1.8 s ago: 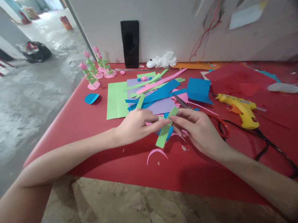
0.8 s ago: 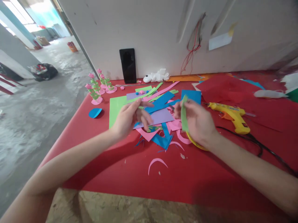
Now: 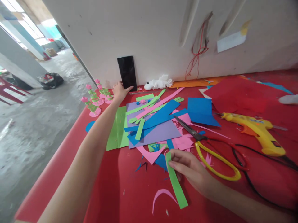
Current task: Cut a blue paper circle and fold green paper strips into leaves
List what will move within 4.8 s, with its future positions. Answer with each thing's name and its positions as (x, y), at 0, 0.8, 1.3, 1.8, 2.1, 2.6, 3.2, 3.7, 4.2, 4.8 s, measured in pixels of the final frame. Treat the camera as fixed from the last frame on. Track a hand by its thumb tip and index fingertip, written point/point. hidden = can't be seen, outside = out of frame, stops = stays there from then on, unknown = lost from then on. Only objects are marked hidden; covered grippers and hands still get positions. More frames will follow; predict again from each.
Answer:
green paper strip: (175, 181) (175, 181) (176, 181) (166, 176) (171, 194) (168, 204) outside (190, 202) (192, 210) (190, 206)
right hand: (165, 159)/(170, 167) (165, 159)/(170, 168) (164, 159)/(169, 167) (164, 161)/(166, 166) (171, 174)/(167, 175) (167, 184)/(167, 191) (188, 178)/(185, 190) (198, 190)/(200, 205) (193, 196)/(201, 208) (191, 193)/(196, 204)

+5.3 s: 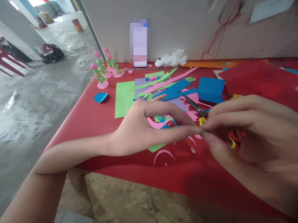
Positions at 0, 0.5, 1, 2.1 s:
green paper strip: (161, 146) (198, 121) (190, 123) (161, 147)
left hand: (198, 130)/(195, 137) (198, 124)/(202, 133) (176, 121)/(185, 128) (200, 139)/(190, 158)
right hand: (201, 131)/(205, 131) (202, 119)/(204, 122) (192, 121)/(196, 125) (191, 131)/(193, 137)

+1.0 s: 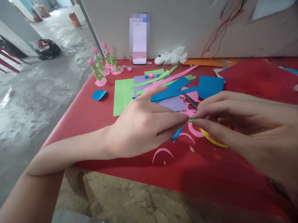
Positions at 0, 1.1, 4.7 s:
green paper strip: (190, 121) (161, 146) (194, 131)
left hand: (176, 119)/(185, 126) (200, 138)/(190, 157) (187, 135)/(188, 148)
right hand: (193, 119)/(196, 123) (191, 129)/(193, 136) (197, 130)/(197, 130)

